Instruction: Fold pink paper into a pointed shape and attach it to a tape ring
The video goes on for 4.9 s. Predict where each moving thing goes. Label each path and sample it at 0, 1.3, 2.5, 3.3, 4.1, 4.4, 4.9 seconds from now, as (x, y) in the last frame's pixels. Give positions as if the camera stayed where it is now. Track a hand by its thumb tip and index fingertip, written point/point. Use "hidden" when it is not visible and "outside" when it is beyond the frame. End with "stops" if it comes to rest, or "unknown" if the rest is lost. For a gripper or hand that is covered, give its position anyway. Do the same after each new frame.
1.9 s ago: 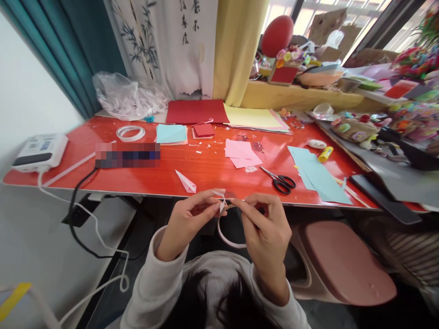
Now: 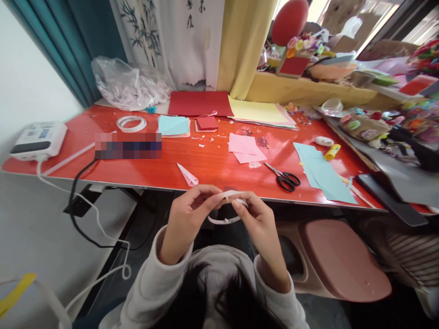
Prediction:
nearly empty tape ring: (226, 207) (250, 185) (264, 172) (229, 149) (216, 160) (211, 158) (209, 148)
white tape strip: hidden (184, 195) hidden (143, 188) (145, 211) hidden hidden
left hand: (221, 197)/(220, 195) (147, 184)/(135, 179) unknown
right hand: (233, 203)/(230, 202) (267, 188)/(263, 186) (269, 168)/(268, 152) (231, 143)/(224, 128) (211, 153)/(207, 146) (202, 147)/(205, 124) (211, 117)/(205, 113)

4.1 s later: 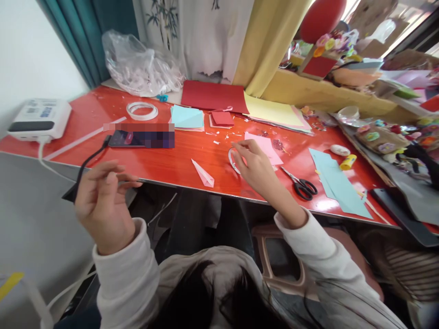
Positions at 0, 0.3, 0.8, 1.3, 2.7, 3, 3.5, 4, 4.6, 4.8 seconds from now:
nearly empty tape ring: (238, 161) (233, 158) (229, 146) (226, 146) (241, 168) (244, 168) (231, 145) (227, 141) (246, 111) (235, 129)
left hand: (120, 177)/(116, 164) (121, 178)/(117, 165) (124, 178)/(116, 164) (122, 179)/(109, 164) (134, 177)/(125, 165) (135, 178)/(127, 165) (151, 180)/(147, 165) (150, 178)/(148, 166) (144, 177)/(143, 166) (143, 177)/(141, 165)
right hand: (234, 153)/(228, 144) (226, 145)/(230, 119) (239, 113)/(229, 107) (231, 146)/(236, 117) (262, 208)/(260, 169) (286, 220)/(288, 183) (225, 136)/(227, 115) (240, 139)/(236, 120) (246, 124)/(235, 121) (239, 135)/(232, 139)

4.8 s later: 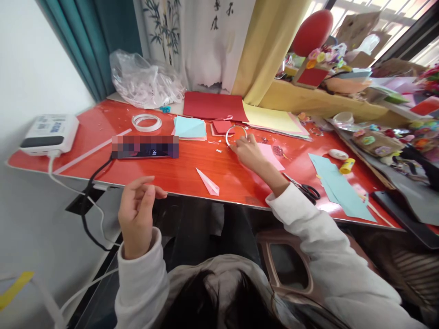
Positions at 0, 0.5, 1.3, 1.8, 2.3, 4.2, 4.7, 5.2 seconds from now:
nearly empty tape ring: (237, 138) (257, 120) (249, 126) (241, 133) (243, 126) (286, 136) (284, 129) (254, 123)
left hand: (153, 188)/(151, 177) (149, 189)/(146, 178) (147, 189)/(144, 179) (151, 188)/(148, 179) (145, 189)/(141, 178) (154, 187)/(147, 178) (162, 186)/(156, 178) (159, 186)/(155, 179)
right hand: (241, 144)/(234, 147) (251, 138)/(239, 132) (257, 116)/(249, 112) (240, 119)/(238, 122) (250, 110)/(239, 117) (287, 124)/(283, 120) (293, 114)/(278, 117) (252, 113)/(247, 119)

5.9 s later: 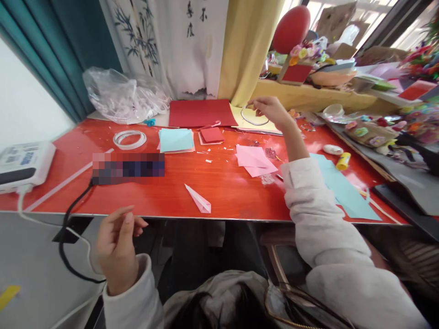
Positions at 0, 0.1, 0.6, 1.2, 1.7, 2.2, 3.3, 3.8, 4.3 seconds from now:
nearly empty tape ring: (254, 114) (264, 97) (187, 224) (214, 227) (219, 217) (207, 229) (223, 233) (208, 245) (326, 138)
left hand: (133, 215)/(129, 208) (138, 215)/(135, 207) (185, 246)/(181, 231) (208, 238)/(199, 223) (206, 236)/(188, 206) (198, 226)/(194, 219) (219, 251)/(228, 228) (204, 249)/(205, 229) (187, 228)/(199, 213)
right hand: (256, 94)/(251, 101) (268, 75)/(257, 85) (206, 207)/(184, 196) (203, 279)/(219, 193) (224, 230)/(219, 216) (204, 251)/(197, 219) (216, 238)/(216, 230) (238, 314)/(216, 231) (345, 157)/(359, 148)

